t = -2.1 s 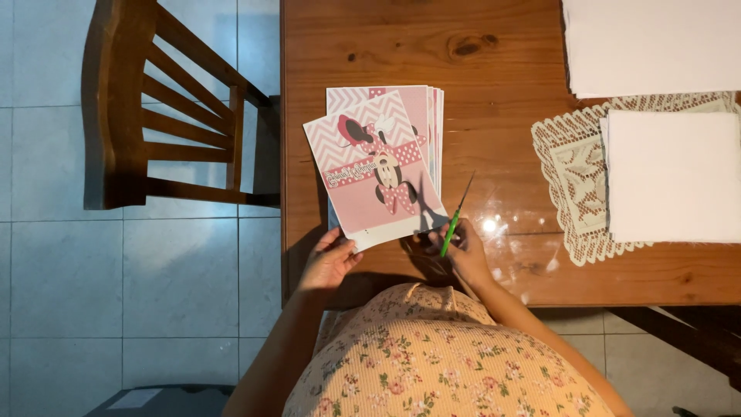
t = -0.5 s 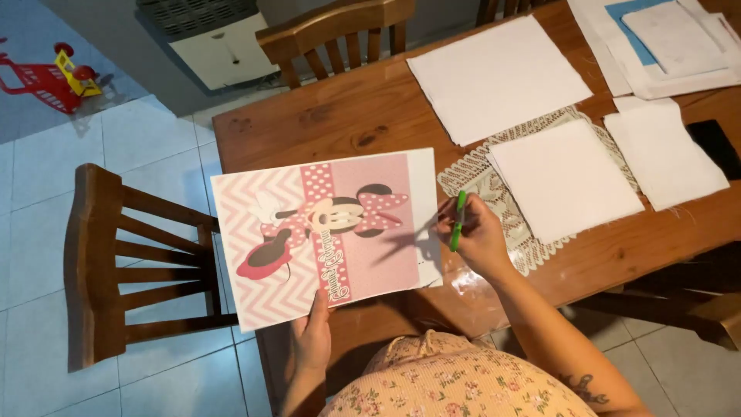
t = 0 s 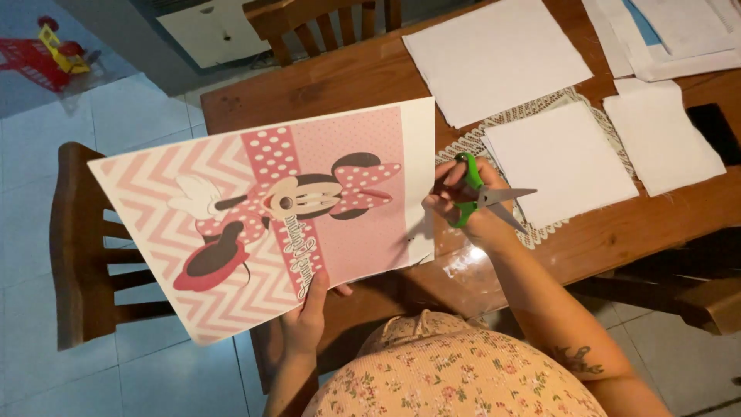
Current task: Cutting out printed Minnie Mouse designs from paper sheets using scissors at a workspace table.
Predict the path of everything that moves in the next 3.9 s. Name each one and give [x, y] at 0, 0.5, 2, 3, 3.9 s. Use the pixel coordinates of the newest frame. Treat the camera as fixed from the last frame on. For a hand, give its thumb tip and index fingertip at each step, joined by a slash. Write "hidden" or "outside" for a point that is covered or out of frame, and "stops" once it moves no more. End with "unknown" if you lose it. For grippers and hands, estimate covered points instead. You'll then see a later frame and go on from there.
pink Minnie Mouse printed sheet: [295, 208] [184, 189] [152, 190] [152, 194] [159, 210]
green-handled scissors: [482, 196] [464, 215] [429, 251] stops
left hand: [324, 274]/[326, 279] [288, 248]/[313, 249] [295, 260]/[276, 243] [299, 260]/[313, 251] [302, 265]/[331, 264]
right hand: [432, 199]/[453, 185] [449, 242]/[436, 224] [423, 300]/[426, 283] [421, 298]/[428, 285] [417, 298]/[437, 295]

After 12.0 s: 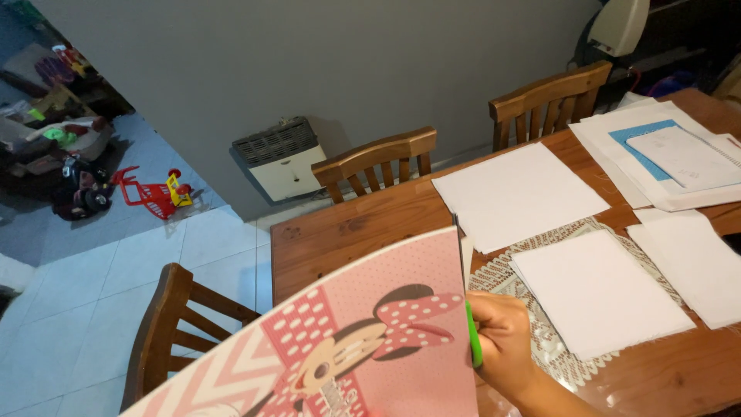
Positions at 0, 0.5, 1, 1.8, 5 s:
pink Minnie Mouse printed sheet: hidden [255, 326] [304, 293] [332, 324] [267, 313]
green-handled scissors: [467, 295] [459, 284] [512, 254] [477, 214] [467, 253]
right hand: [443, 316]/[452, 333] [422, 334]/[427, 331] [462, 301]/[473, 300] [451, 252]/[448, 236] [452, 292]/[448, 296]

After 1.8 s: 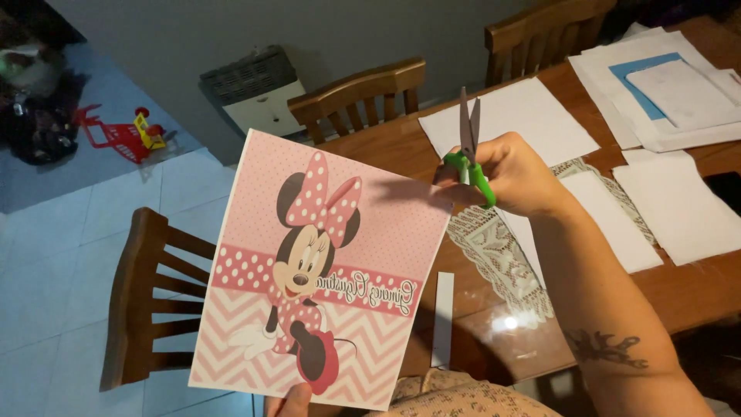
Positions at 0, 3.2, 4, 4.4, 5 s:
pink Minnie Mouse printed sheet: [315, 276] [244, 267] [253, 267] [252, 267] [230, 267]
green-handled scissors: [470, 160] [458, 203] [435, 331] [438, 326] [435, 320]
left hand: [320, 376]/[300, 357] [367, 300]/[386, 323] [371, 303]/[394, 322] [377, 300]/[399, 317] [368, 296]/[394, 315]
right hand: [441, 201]/[438, 184] [441, 245]/[435, 248] [419, 364]/[427, 355] [422, 361]/[431, 351] [425, 357]/[434, 346]

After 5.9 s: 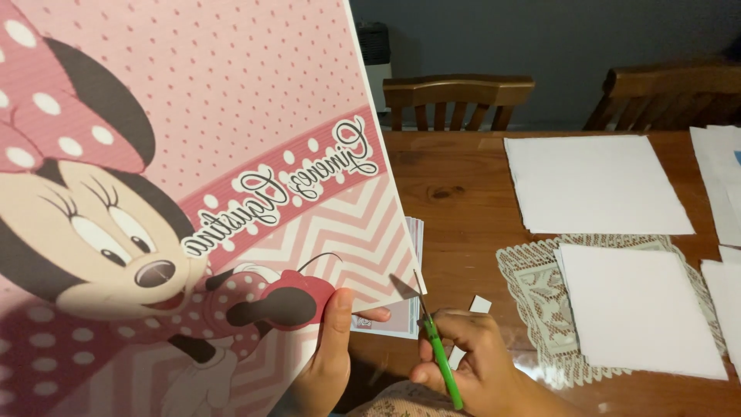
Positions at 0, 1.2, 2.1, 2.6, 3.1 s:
pink Minnie Mouse printed sheet: [164, 255] [166, 265] [169, 267] [186, 294] [186, 302]
left hand: [350, 296]/[373, 315] [356, 298]/[377, 312] [353, 297]/[381, 328] [367, 316]/[391, 348] [359, 326]/[391, 359]
right hand: [413, 373]/[428, 361] [413, 375]/[438, 365] [407, 349]/[440, 367] [413, 340]/[439, 354] [403, 333]/[440, 345]

